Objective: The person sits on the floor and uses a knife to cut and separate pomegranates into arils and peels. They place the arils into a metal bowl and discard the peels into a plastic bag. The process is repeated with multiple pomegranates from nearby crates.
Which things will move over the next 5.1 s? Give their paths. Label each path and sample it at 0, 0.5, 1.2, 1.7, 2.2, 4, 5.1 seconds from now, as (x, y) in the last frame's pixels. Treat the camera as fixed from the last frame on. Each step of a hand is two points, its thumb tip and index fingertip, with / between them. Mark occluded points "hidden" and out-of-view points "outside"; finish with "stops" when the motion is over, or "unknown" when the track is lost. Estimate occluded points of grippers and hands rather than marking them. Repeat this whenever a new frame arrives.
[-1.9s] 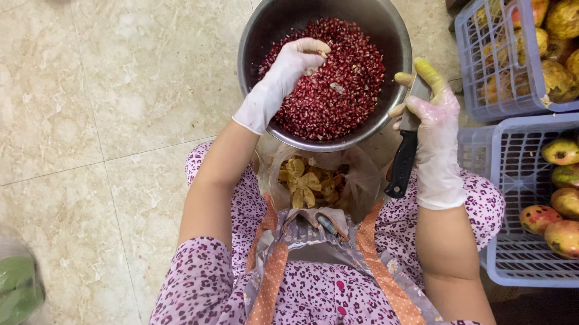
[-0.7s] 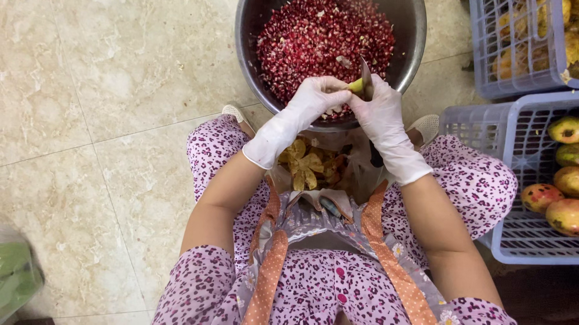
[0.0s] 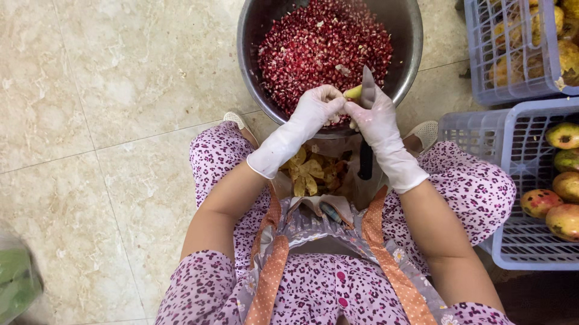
black-handled knife: (366, 122) (396, 110) (398, 114) (406, 114) (382, 116) hidden hidden
blue plastic crate partly filled with pomegranates: (541, 184) (541, 184) (541, 184) (541, 184) (541, 184) (550, 164) (561, 185)
left hand: (344, 99)/(344, 101) (319, 78)/(330, 70) (341, 68)/(340, 61) (354, 64)/(355, 62) (358, 94)/(366, 87) (349, 161)/(354, 149) (368, 140)/(374, 132)
right hand: (345, 104)/(352, 84) (380, 85)/(385, 65) (387, 77)/(387, 66) (391, 85)/(394, 71) (362, 99)/(371, 83) outside (477, 177)/(504, 171)

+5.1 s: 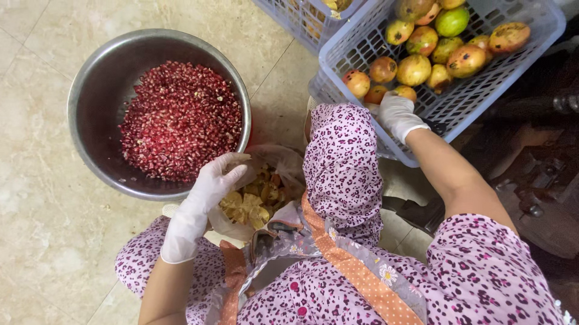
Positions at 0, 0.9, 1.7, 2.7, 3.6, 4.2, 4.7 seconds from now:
black-handled knife: hidden (245, 131) (240, 174) (237, 162) (222, 146) (233, 167) (246, 154)
red-yellow pomegranate: hidden (203, 133) (204, 129) (205, 137) (207, 135) (208, 135) (190, 144)
round pomegranate peel cap: hidden hidden hidden hidden hidden (177, 125) (191, 119)
left hand: (244, 169)/(248, 158) (155, 155)/(175, 129) (204, 161)/(157, 133) (185, 162)/(162, 137) (180, 152)/(182, 134) (179, 159)/(172, 133) (193, 167)/(150, 145)
right hand: (377, 116)/(393, 97) (202, 117)/(194, 95) (198, 160)/(192, 132) (210, 164)/(198, 131) (224, 156)/(203, 125) (205, 134)/(191, 126) (215, 116)/(220, 135)

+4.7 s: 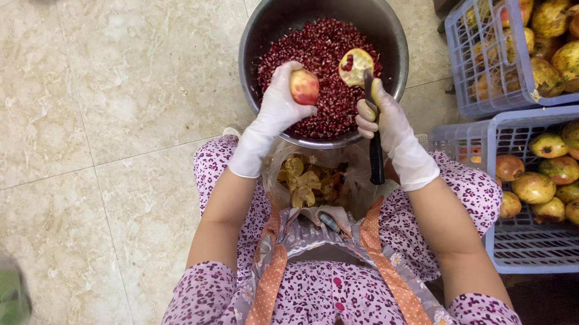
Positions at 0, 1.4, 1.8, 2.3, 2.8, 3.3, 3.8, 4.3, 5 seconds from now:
black-handled knife: (374, 129) hidden (369, 158) (342, 115) (361, 145) (381, 125) (363, 159) (361, 152) (358, 144)
red-yellow pomegranate: (304, 88) (294, 111) (304, 94) (319, 96) (325, 93) (312, 81) (307, 77) (319, 85) (320, 76)
round pomegranate peel cap: (356, 67) (321, 152) (331, 197) stops
left hand: (314, 108)/(299, 64) (310, 87)/(305, 52) (315, 116)/(306, 73) (324, 122)/(325, 70) (339, 115)/(323, 71) (319, 110)/(311, 57) (309, 111)/(303, 52) (324, 77)/(321, 61) (317, 69)/(310, 62)
right hand: (380, 79)/(363, 97) (344, 144)/(340, 152) (342, 124)/(335, 97) (335, 120)/(335, 81) (346, 96)/(343, 77) (381, 75)/(357, 66) (333, 131)/(321, 102) (331, 110)/(338, 76) (339, 112)/(334, 84)

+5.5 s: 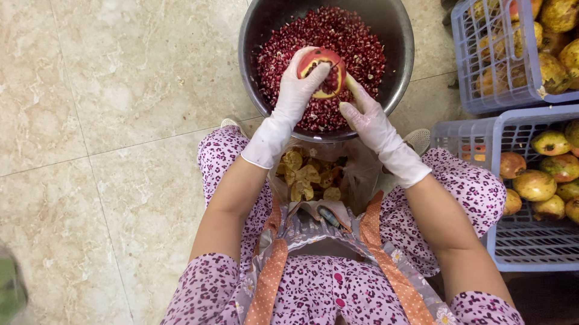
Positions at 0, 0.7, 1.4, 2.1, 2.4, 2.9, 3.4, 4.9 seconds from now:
black-handled knife: (364, 144) (367, 146) (370, 145) (372, 143) (360, 139) hidden hidden (360, 132)
left hand: (331, 69)/(322, 51) (314, 60)/(311, 57) (314, 61)/(321, 60) (306, 61)/(310, 50) (315, 67)/(314, 46) (334, 75)/(315, 56) (310, 62)/(314, 57) (317, 64)/(319, 61)
right hand: (337, 104)/(343, 69) (343, 108)/(341, 85) (341, 104)/(353, 64) (346, 106)/(345, 84) (345, 102)/(339, 76) (333, 103)/(344, 72) (332, 107)/(348, 66) (332, 84)/(349, 73)

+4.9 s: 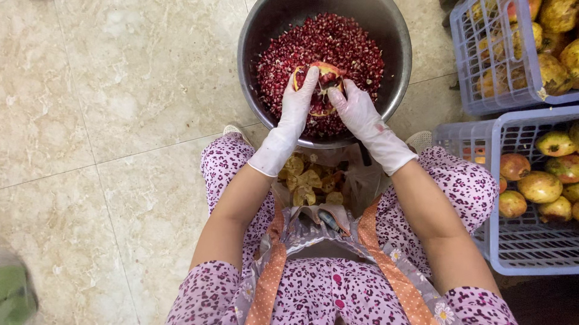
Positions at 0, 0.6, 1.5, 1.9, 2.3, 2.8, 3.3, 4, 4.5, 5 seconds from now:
black-handled knife: (356, 135) (364, 107) (342, 86) (319, 92) (318, 93) (313, 99) (317, 95) (357, 67) (329, 79) (331, 87)
red-yellow pomegranate: (319, 88) (318, 74) (300, 52) (302, 64) (297, 63) (305, 61) (307, 66) (306, 59) (305, 75) (302, 67)
left hand: (312, 69)/(315, 67) (312, 61)/(315, 55) (306, 69)/(302, 63) (297, 67)/(312, 63) (291, 63)/(301, 56) (294, 64)/(305, 56) (290, 66)/(304, 60) (301, 60)/(307, 59) (288, 60)/(305, 57) (301, 66)/(304, 63)
right hand: (327, 88)/(344, 77) (342, 89)/(333, 57) (332, 136)/(330, 84) (329, 107)/(323, 110) (326, 113)/(320, 123) (323, 121)/(318, 129) (325, 116)/(320, 126) (343, 104)/(336, 105) (339, 110)/(330, 119) (339, 111)/(333, 121)

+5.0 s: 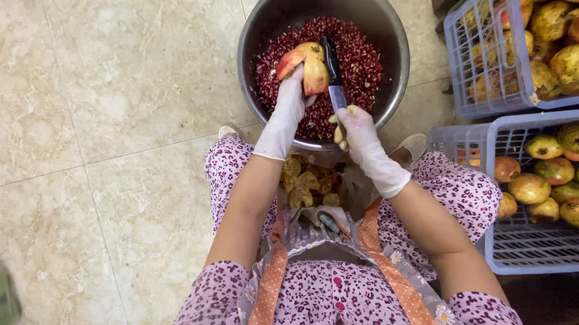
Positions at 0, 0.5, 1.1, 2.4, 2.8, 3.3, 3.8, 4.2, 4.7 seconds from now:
black-handled knife: (336, 86) (349, 78) (387, 61) (345, 74) (317, 96) (379, 70) (363, 65) (339, 82) (320, 92)
red-yellow pomegranate: (305, 67) (310, 57) (340, 27) (306, 62) (309, 65) (317, 60) (313, 70) (303, 64) (306, 68)
left hand: (304, 65)/(306, 62) (304, 60)/(314, 63) (330, 67)/(329, 59) (290, 64)/(304, 58) (296, 60)/(311, 55) (306, 58)/(314, 54) (294, 60)/(302, 57) (309, 59)/(302, 50) (293, 61)/(305, 54)
right hand: (343, 110)/(337, 120) (343, 115)/(336, 123) (395, 87)/(383, 94) (336, 113)/(330, 116) (332, 120)/(325, 126) (351, 106)/(343, 113) (354, 104)/(345, 114) (349, 105)/(341, 118) (334, 116)/(327, 128)

